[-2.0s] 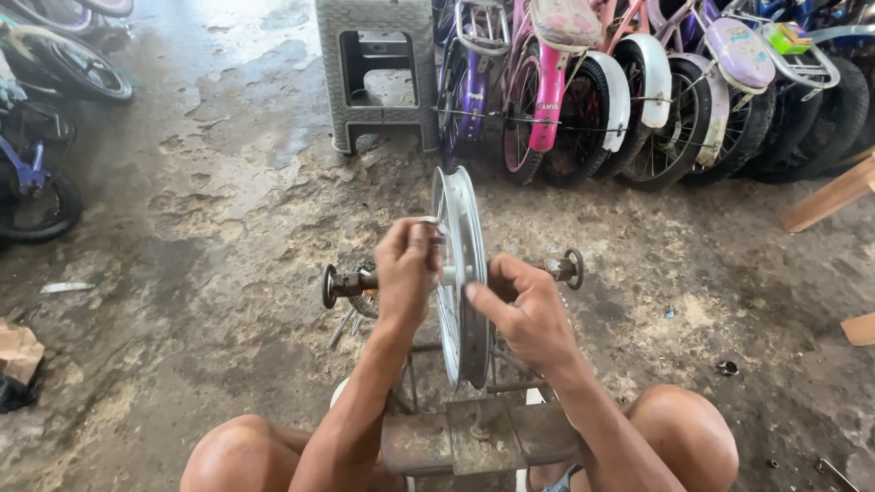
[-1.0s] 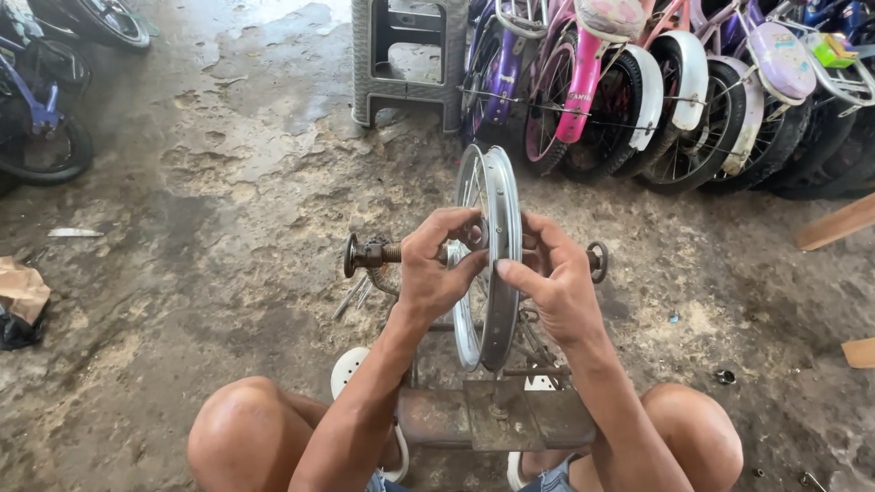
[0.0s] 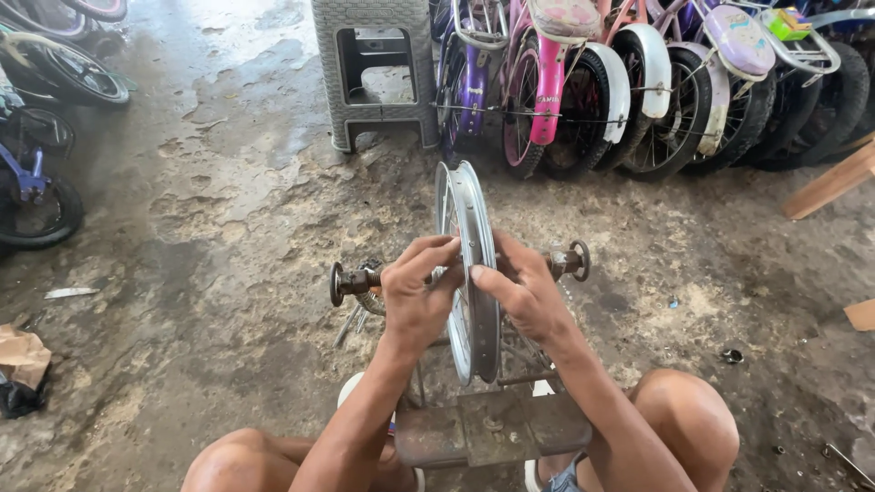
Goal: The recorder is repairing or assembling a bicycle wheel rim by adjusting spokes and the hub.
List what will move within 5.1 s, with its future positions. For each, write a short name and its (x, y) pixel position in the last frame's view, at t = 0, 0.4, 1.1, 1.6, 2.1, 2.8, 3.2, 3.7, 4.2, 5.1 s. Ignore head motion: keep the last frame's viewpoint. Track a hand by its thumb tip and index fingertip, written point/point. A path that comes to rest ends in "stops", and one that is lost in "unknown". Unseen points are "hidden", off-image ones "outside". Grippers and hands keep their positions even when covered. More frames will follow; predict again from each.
small round metal spoke wrench: (449, 255) (452, 250) (434, 226) (419, 228) (423, 233) (443, 253) (449, 252) (448, 249) (448, 246) (423, 222)
left hand: (465, 264)/(461, 237) (452, 254)/(455, 240) (431, 227)/(436, 231) (428, 234)/(421, 236) (437, 244)/(427, 245) (459, 265)/(436, 229) (463, 271)/(451, 224) (465, 270)/(460, 226) (446, 249)/(434, 233) (419, 224)/(425, 229)
right hand: (479, 274)/(466, 234) (479, 271)/(485, 263) (473, 283)/(477, 292) (477, 366)/(468, 353) (486, 327)/(479, 271) (466, 303)/(481, 232) (465, 301)/(472, 243) (470, 302)/(467, 237) (471, 299)/(476, 233) (477, 281)/(476, 289)

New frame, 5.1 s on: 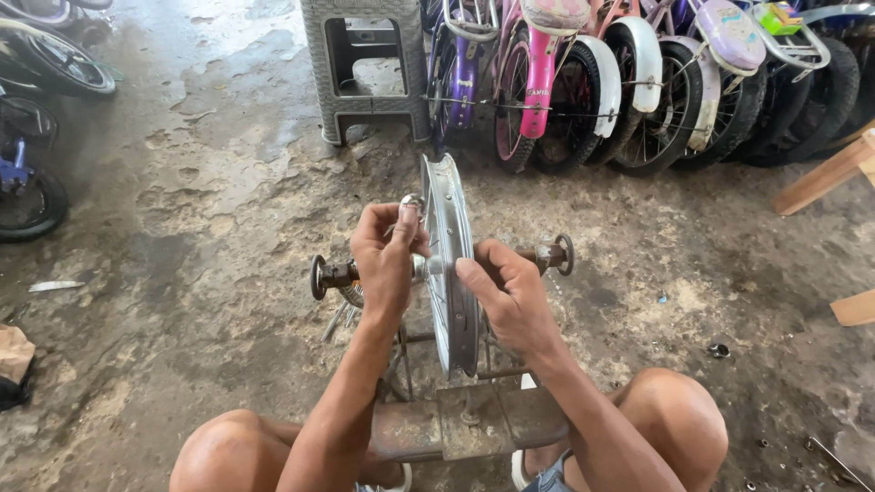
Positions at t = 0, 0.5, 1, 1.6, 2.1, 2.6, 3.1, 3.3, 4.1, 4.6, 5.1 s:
small round metal spoke wrench: (412, 206) (416, 220) (418, 227) (428, 246) (432, 248) (437, 250) (441, 253) (441, 250) hidden hidden hidden
left hand: (407, 208)/(413, 213) (433, 232)/(406, 215) (437, 236)/(403, 204) (452, 269)/(436, 222) (446, 263)/(444, 224) (440, 256)/(447, 229) (449, 263)/(442, 241) (444, 256)/(445, 238) (461, 276)/(456, 242) (430, 243)/(437, 237) (449, 274)/(437, 225)
right hand: (464, 265)/(464, 274) (463, 356)/(455, 334) (466, 263)/(475, 275) (459, 272)/(458, 222) (465, 265)/(447, 233) (466, 270)/(458, 236) (467, 270)/(458, 238) (465, 270)/(461, 246) (464, 271)/(464, 257) (461, 276)/(464, 276) (462, 276)/(460, 271)

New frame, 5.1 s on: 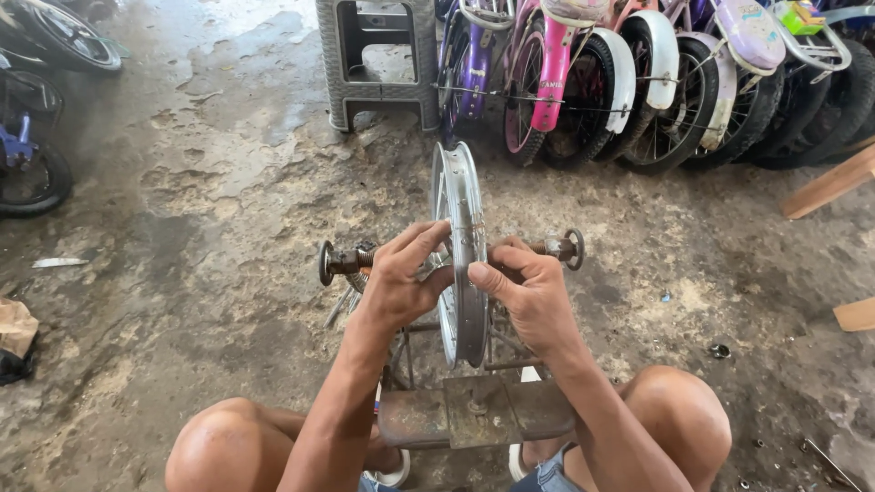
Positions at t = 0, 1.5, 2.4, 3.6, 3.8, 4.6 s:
silver spoked bicycle wheel rim: (461, 254) (447, 249) stops
small round metal spoke wrench: hidden (414, 221) (429, 235) (439, 238) stops
left hand: (459, 268)/(448, 219) (427, 241)/(417, 196) (442, 258)/(428, 214) (444, 252)/(447, 218) (439, 254)/(447, 223) (444, 254)/(445, 225)
right hand: (473, 271)/(470, 266) (474, 215)/(475, 242) (491, 237)/(485, 237) (470, 252)/(460, 227) (469, 252)/(463, 219) (470, 255)/(464, 230)

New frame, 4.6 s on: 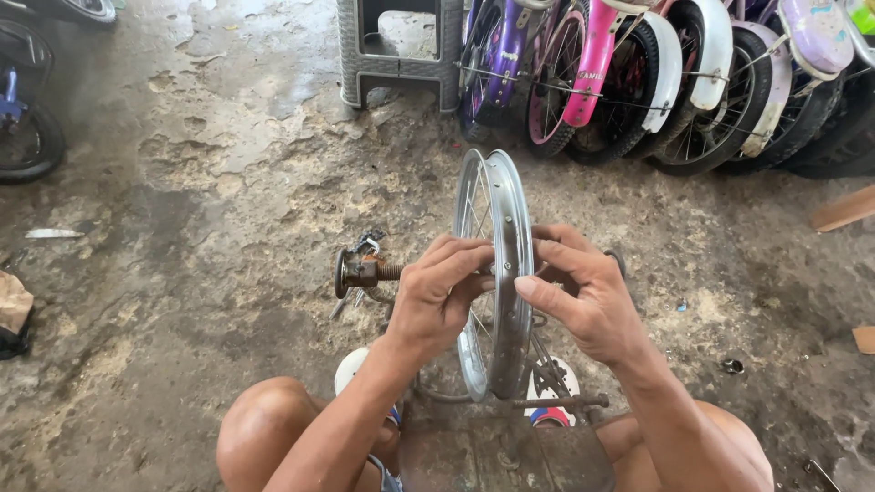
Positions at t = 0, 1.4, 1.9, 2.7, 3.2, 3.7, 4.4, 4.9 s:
small round metal spoke wrench: (487, 269) (475, 240) (459, 239) (480, 251) (482, 252) (483, 248) (484, 242) (459, 211)
left hand: (491, 280)/(497, 249) (492, 259)/(472, 213) (476, 252)/(452, 182) (491, 275)/(481, 227) (496, 278)/(489, 226) (508, 287)/(491, 223) (484, 232)/(501, 238) (464, 221)/(461, 213)
right hand: (524, 285)/(514, 251) (529, 306)/(515, 279) (533, 288)/(508, 245) (532, 295)/(514, 250) (531, 295)/(518, 253) (532, 298)/(520, 242) (526, 294)/(515, 266) (524, 284)/(523, 268)

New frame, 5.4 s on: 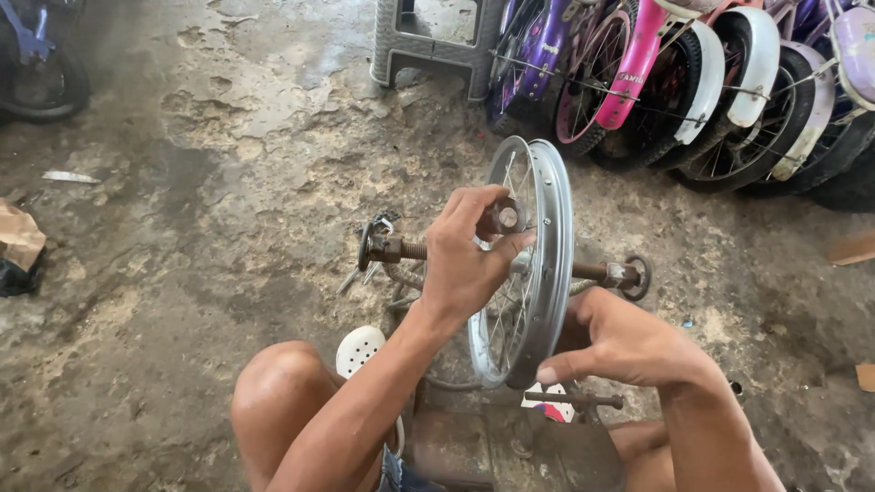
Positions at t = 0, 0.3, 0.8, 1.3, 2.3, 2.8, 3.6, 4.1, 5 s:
silver spoked bicycle wheel rim: (522, 264) (527, 263) (529, 269) (537, 270) (527, 270) (527, 271) (528, 270) (532, 277) (541, 290)
small round metal spoke wrench: (506, 216) (522, 223) (526, 232) hidden hidden (491, 198) (524, 236) hidden hidden
left hand: (532, 237)/(506, 188) (538, 250)/(522, 198) (531, 252)/(534, 201) (526, 253)/(535, 200) (532, 213)/(543, 213) (512, 215)/(498, 198) (535, 263)/(533, 206) (524, 262)/(541, 217) (545, 266)/(554, 235)
right hand: (543, 377)/(527, 345) (582, 258)/(567, 243) (571, 261)/(550, 224) (577, 263)/(549, 223) (563, 263)/(556, 259) (561, 287)/(562, 295) (575, 258)/(561, 246) (571, 267)/(552, 226) (570, 266)/(541, 232)

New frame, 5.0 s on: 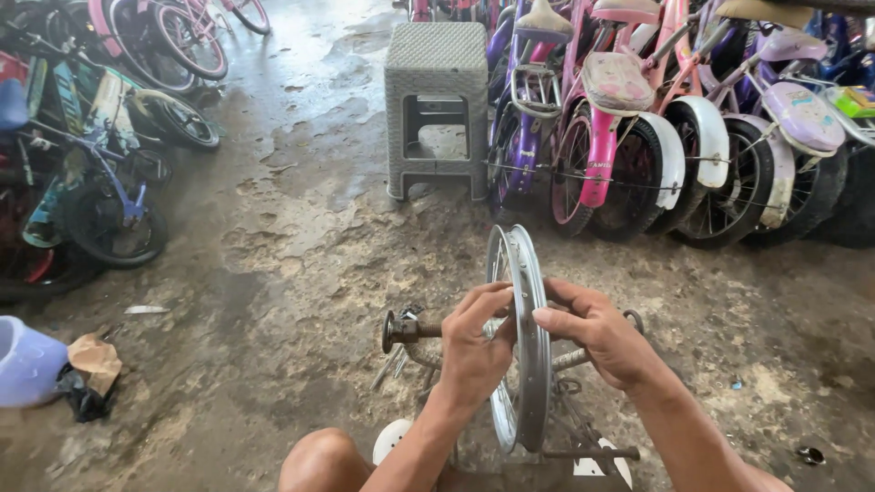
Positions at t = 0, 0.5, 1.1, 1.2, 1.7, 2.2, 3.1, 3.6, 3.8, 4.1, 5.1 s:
silver spoked bicycle wheel rim: (520, 338) (519, 334) (515, 331) (512, 328) (512, 328) (504, 314) (515, 324) (514, 329) (517, 332) (520, 332) (509, 317)
small round metal spoke wrench: hidden hidden hidden hidden hidden (486, 284) (494, 296) (499, 302) (502, 305) (500, 300) (491, 287)
left hand: (519, 316)/(519, 289) (513, 311)/(520, 292) (504, 286)/(518, 287) (502, 285)/(517, 293) (494, 277)/(506, 295) (501, 300)/(479, 268) (505, 313)/(503, 276) (505, 308)/(498, 279) (503, 304)/(507, 291) (515, 296)/(525, 296) (505, 304)/(488, 266)
right hand: (539, 314)/(518, 290) (539, 314)/(523, 297) (536, 316)/(540, 325) (533, 318)/(539, 331) (533, 315)/(527, 316) (530, 412)/(524, 399) (544, 306)/(520, 281) (535, 320)/(526, 303) (525, 323)/(532, 313) (529, 323)/(524, 326) (533, 408)/(529, 397)

